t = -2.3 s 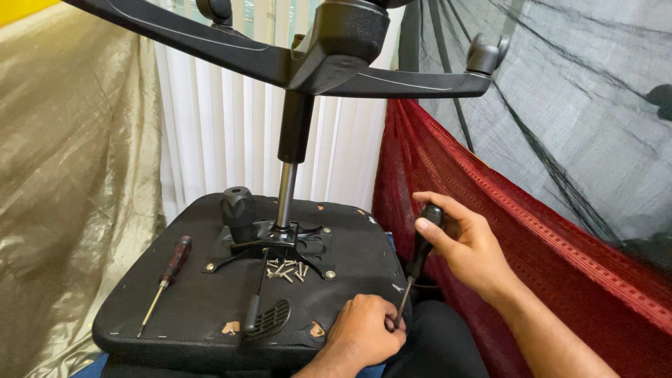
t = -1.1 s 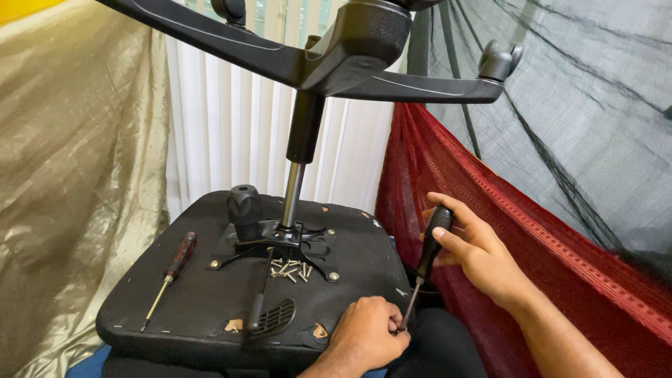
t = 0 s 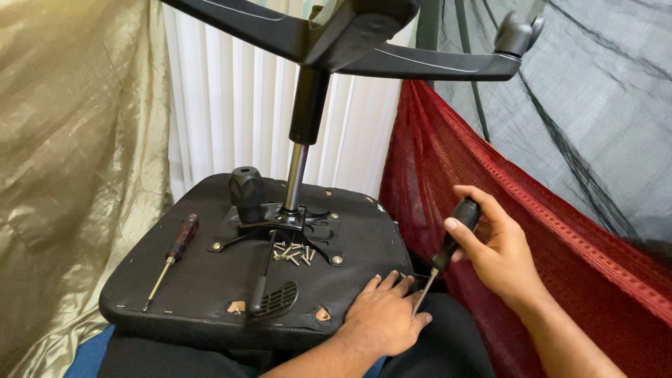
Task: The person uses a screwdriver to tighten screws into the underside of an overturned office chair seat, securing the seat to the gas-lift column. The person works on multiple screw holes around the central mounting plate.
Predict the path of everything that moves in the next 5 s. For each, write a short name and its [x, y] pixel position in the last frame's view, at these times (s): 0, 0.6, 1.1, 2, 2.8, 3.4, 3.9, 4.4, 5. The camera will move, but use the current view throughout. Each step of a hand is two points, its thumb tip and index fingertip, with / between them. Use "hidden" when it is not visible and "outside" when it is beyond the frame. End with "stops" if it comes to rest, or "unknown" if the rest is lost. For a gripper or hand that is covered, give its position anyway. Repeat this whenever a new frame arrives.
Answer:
left hand: [428, 319]/[420, 291] [426, 321]/[421, 294] [425, 321]/[419, 295] [427, 336]/[417, 299] [425, 325]/[417, 297] [426, 330]/[414, 303] [425, 330]/[413, 309] [427, 329]/[420, 300] [426, 326]/[424, 304]
right hand: [449, 227]/[455, 190] [467, 229]/[458, 193] [470, 232]/[463, 189] [462, 232]/[460, 200] [476, 216]/[468, 196] [468, 226]/[478, 192] [465, 228]/[474, 194] [457, 228]/[465, 193] [447, 231]/[447, 197]

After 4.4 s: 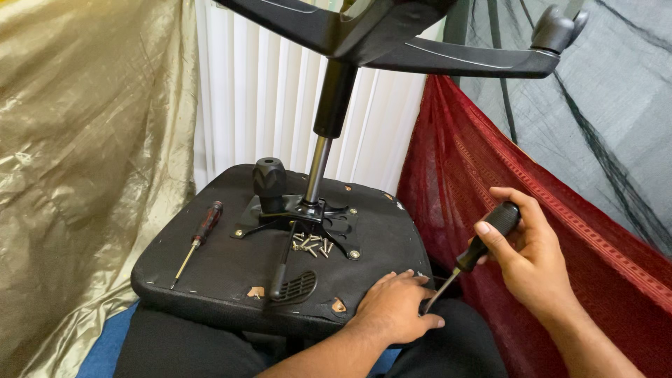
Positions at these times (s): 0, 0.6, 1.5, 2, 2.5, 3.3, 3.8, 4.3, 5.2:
left hand: [442, 325]/[436, 296] [441, 322]/[439, 301] [440, 314]/[431, 282] [440, 314]/[432, 281] [436, 312]/[430, 279] [437, 312]/[430, 279] [436, 316]/[427, 279] [437, 314]/[427, 276] [425, 330]/[415, 311]
right hand: [478, 225]/[489, 190] [468, 227]/[470, 194] [489, 218]/[478, 190] [489, 212]/[483, 188] [483, 216]/[484, 191] [493, 216]/[485, 186] [493, 219]/[488, 189] [500, 225]/[501, 192] [504, 224]/[517, 196]

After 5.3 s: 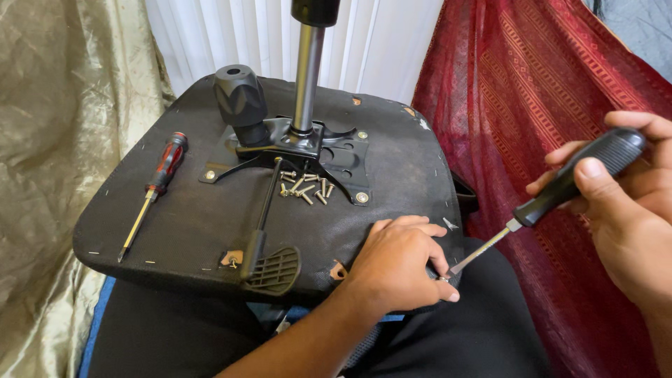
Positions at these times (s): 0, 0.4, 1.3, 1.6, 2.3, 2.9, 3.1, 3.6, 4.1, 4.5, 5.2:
black-handled screwdriver: [540, 205] [527, 203] [526, 206] [520, 204] [512, 204] stops
left hand: [449, 301]/[440, 279] [446, 301]/[441, 284] [455, 302]/[444, 283] [452, 300]/[443, 284] [448, 286]/[439, 280] [451, 292]/[438, 282] [448, 289]/[437, 281] [446, 289]/[441, 282] [450, 297]/[437, 280] [447, 288]/[438, 278] [446, 286]/[440, 280]
right hand: [586, 168]/[615, 121] [561, 158]/[589, 104] [529, 166]/[565, 117] [563, 166]/[563, 110] [540, 161]/[542, 118] [541, 150]/[543, 111] [571, 148]/[542, 103] [549, 161]/[545, 107] [547, 158]/[544, 105] [552, 154]/[541, 105] [555, 158]/[549, 105]

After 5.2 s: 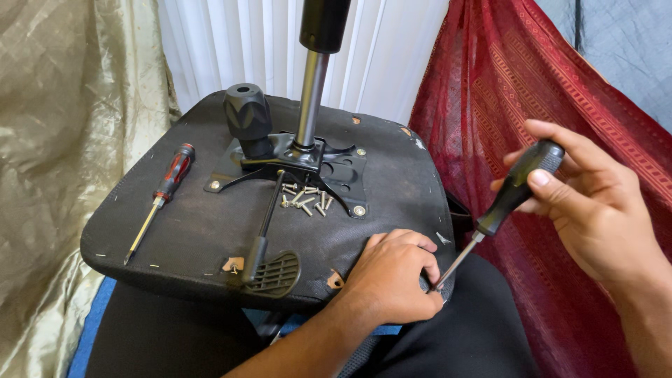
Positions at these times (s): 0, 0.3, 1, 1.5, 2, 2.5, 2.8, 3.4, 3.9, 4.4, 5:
right hand: [536, 176]/[530, 127] [544, 171]/[529, 131] [542, 171]/[530, 131] [546, 170]/[526, 133] [541, 168]/[526, 127] [538, 170]/[527, 131] [539, 167]/[525, 125] [554, 173]/[535, 128] [527, 168]/[525, 126] [506, 168]/[521, 126] [498, 179]/[517, 129]

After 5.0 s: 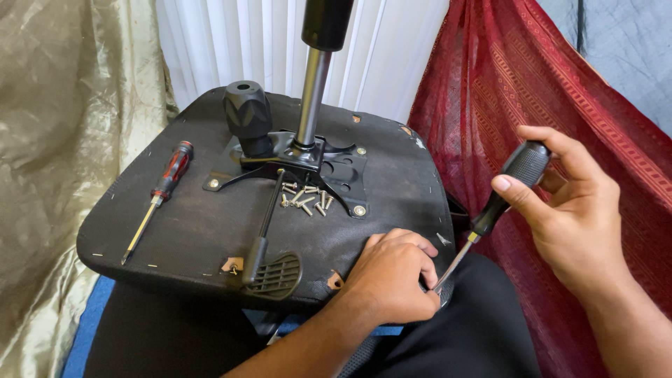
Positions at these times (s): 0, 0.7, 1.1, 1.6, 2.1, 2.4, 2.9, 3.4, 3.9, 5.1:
left hand: [430, 295]/[428, 291] [431, 296]/[427, 292] [429, 293]/[432, 292] [429, 295]/[433, 293] [432, 292]/[433, 290] [429, 286]/[436, 284] [426, 295]/[436, 293] [425, 296]/[431, 295] [442, 309]/[438, 284] [450, 303]/[443, 251]
right hand: [498, 180]/[518, 130] [531, 178]/[527, 135] [537, 179]/[535, 137] [534, 174]/[533, 139] [519, 177]/[549, 148] [515, 173]/[542, 144] [521, 165]/[537, 135] [515, 170]/[518, 126] [516, 189]/[524, 128] [472, 183]/[493, 126]

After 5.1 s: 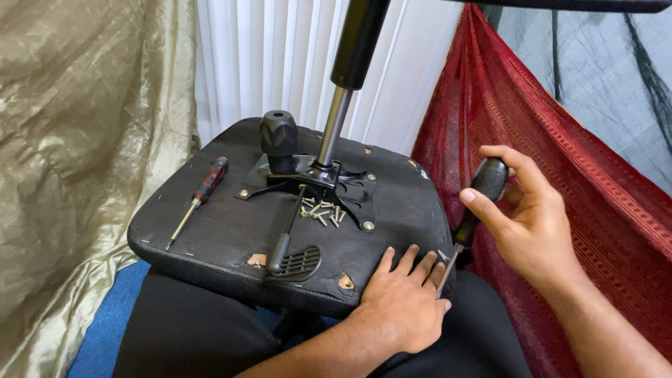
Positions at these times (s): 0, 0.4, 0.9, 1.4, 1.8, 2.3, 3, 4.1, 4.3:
right hand: [464, 195]/[481, 150] [469, 195]/[485, 154] [481, 192]/[492, 153] [480, 198]/[487, 158] [485, 201]/[494, 156] [489, 201]/[498, 156] [500, 200]/[497, 159] [509, 186]/[492, 157] [497, 186]/[495, 157]

